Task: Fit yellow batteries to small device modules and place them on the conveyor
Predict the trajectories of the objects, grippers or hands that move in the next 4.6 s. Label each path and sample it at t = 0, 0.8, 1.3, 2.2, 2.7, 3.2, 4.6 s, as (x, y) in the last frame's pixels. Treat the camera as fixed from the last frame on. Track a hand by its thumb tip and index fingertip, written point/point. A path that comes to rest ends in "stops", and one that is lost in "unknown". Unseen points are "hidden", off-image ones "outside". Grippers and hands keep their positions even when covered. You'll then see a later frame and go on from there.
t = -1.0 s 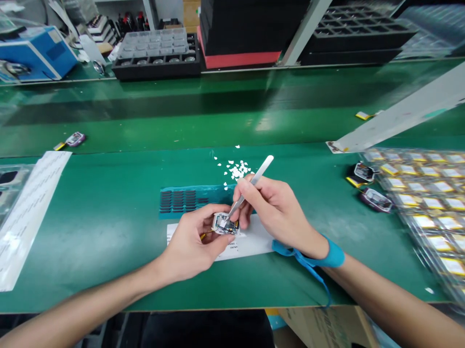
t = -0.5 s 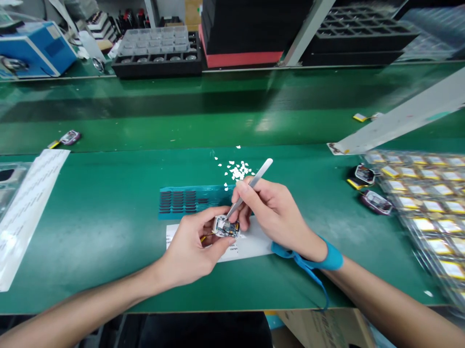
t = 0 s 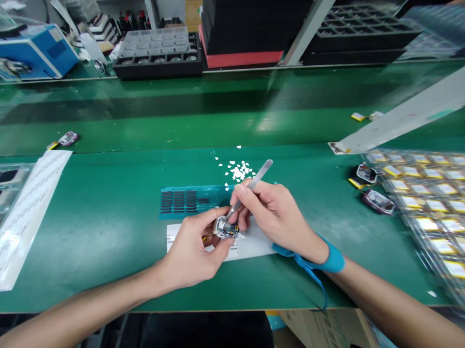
small white device module with yellow battery: (225, 228) (228, 228) (232, 231) (286, 241) (276, 219) (174, 155) (186, 181)
metal tweezers: (248, 189) (296, 172) (320, 181) (330, 186) (325, 204) (351, 192) (260, 248)
left hand: (236, 240)/(244, 219) (224, 223)/(235, 210) (233, 225)/(237, 219) (283, 235)/(288, 232) (281, 215)/(279, 214) (178, 151)/(184, 150) (196, 181)/(190, 187)
right hand: (235, 186)/(235, 207) (273, 165)/(251, 183) (305, 179)/(288, 192) (317, 186)/(296, 199) (315, 195)/(294, 192) (306, 175)/(307, 153) (242, 233)/(223, 226)

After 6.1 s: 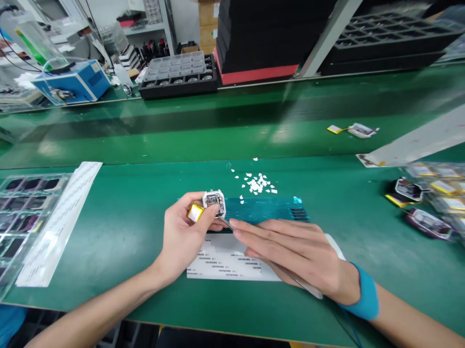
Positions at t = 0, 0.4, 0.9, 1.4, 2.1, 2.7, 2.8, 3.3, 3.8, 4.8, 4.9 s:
small white device module with yellow battery: (214, 203) (215, 205) (216, 206) (217, 209) (220, 211) (221, 211) (220, 212) (221, 214) (221, 215) (217, 221) (215, 218)
metal tweezers: (271, 258) (275, 258) (283, 256) (288, 254) (292, 248) (294, 251) (301, 260) (295, 257) (294, 257) (373, 280) (345, 275)
left hand: (222, 205)/(214, 197) (224, 205)/(215, 200) (224, 208)/(216, 202) (223, 208)/(217, 204) (228, 210)/(220, 206) (228, 211)/(223, 206) (229, 211)/(223, 205) (228, 212)/(221, 208) (226, 212)/(219, 211) (219, 211)/(215, 219) (218, 204)/(214, 214)
right hand: (252, 246)/(236, 235) (254, 241)/(239, 232) (261, 239)/(240, 230) (263, 241)/(245, 233) (264, 235)/(246, 228) (268, 240)/(247, 230) (271, 242)/(248, 229) (269, 240)/(250, 223) (265, 238)/(250, 229) (308, 244)/(269, 231) (299, 250)/(262, 231)

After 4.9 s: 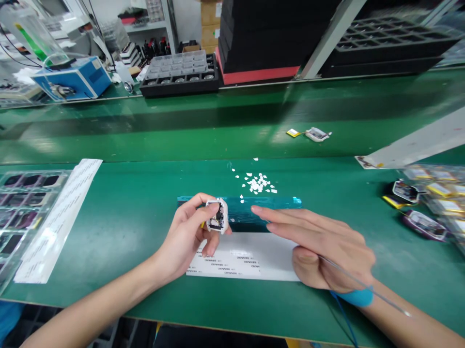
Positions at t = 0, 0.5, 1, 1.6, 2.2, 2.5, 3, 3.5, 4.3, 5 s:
small white device module with yellow battery: (216, 216) (213, 218) (212, 215) (212, 216) (211, 216) (212, 217) (211, 217) (212, 217) (207, 221) (208, 222)
metal tweezers: (344, 272) (318, 275) (308, 270) (302, 267) (298, 266) (296, 265) (296, 265) stops
left hand: (220, 202)/(215, 212) (224, 205)/(223, 209) (227, 205)/(222, 209) (229, 223)/(232, 204) (230, 225)/(231, 205) (231, 227)/(232, 207) (230, 226)/(233, 206) (229, 227)/(233, 207) (207, 215)/(249, 198) (210, 219)/(250, 201)
right hand: (300, 247)/(263, 229) (282, 251)/(255, 235) (275, 248)/(252, 234) (273, 250)/(251, 235) (271, 249)/(248, 236) (268, 247)/(247, 237) (269, 249)/(247, 235) (269, 249)/(248, 235) (270, 247)/(249, 234) (268, 243)/(247, 236)

